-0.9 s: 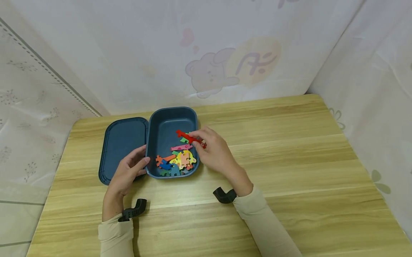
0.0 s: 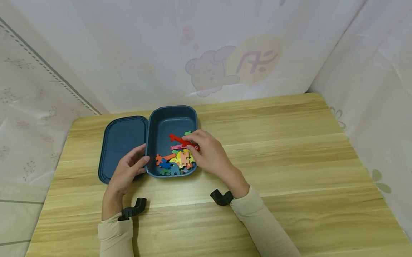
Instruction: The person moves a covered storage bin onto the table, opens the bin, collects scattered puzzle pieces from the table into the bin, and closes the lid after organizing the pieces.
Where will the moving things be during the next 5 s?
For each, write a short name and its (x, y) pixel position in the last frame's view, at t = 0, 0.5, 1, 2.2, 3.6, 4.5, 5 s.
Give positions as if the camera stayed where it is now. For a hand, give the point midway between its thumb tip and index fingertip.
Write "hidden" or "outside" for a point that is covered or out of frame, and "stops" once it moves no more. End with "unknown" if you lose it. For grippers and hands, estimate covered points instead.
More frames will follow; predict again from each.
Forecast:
left hand: (154, 151) (155, 151) (155, 151) (154, 151) (151, 150) (136, 146) (122, 149)
right hand: (192, 145) (190, 146) (189, 147) (192, 145) (197, 143) (188, 147) (175, 155)

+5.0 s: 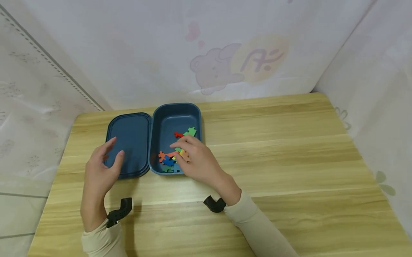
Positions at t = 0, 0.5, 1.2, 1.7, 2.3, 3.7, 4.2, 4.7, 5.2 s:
blue plastic bin lid: (128, 144) (128, 144) (128, 144) (127, 146) (124, 146) (129, 142) (136, 142) (144, 138) (140, 137)
left hand: (125, 146) (127, 156) (111, 163) (108, 165) (103, 163) (117, 157) (131, 161) (142, 165) (146, 165)
right hand: (178, 153) (152, 166) (127, 189) (136, 190) (131, 190) (134, 153) (140, 146) (143, 151) (148, 149)

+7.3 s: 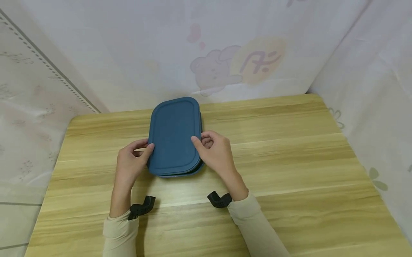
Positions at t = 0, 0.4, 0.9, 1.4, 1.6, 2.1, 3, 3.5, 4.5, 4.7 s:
left hand: (158, 143) (158, 143) (159, 143) (160, 143) (160, 143) (160, 144) (159, 152) (159, 153) (167, 133) (173, 128)
right hand: (201, 139) (203, 139) (206, 139) (207, 140) (206, 140) (206, 142) (205, 141) (205, 142) (196, 129) (194, 123)

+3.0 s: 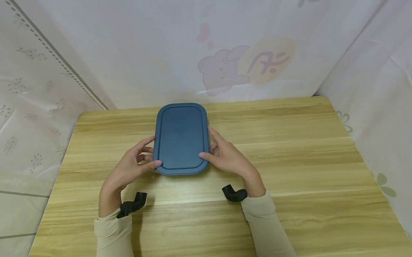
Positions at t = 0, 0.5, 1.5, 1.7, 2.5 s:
left hand: (165, 150) (164, 150) (173, 131) (179, 126) (179, 123)
right hand: (210, 140) (210, 141) (201, 128) (200, 122) (202, 120)

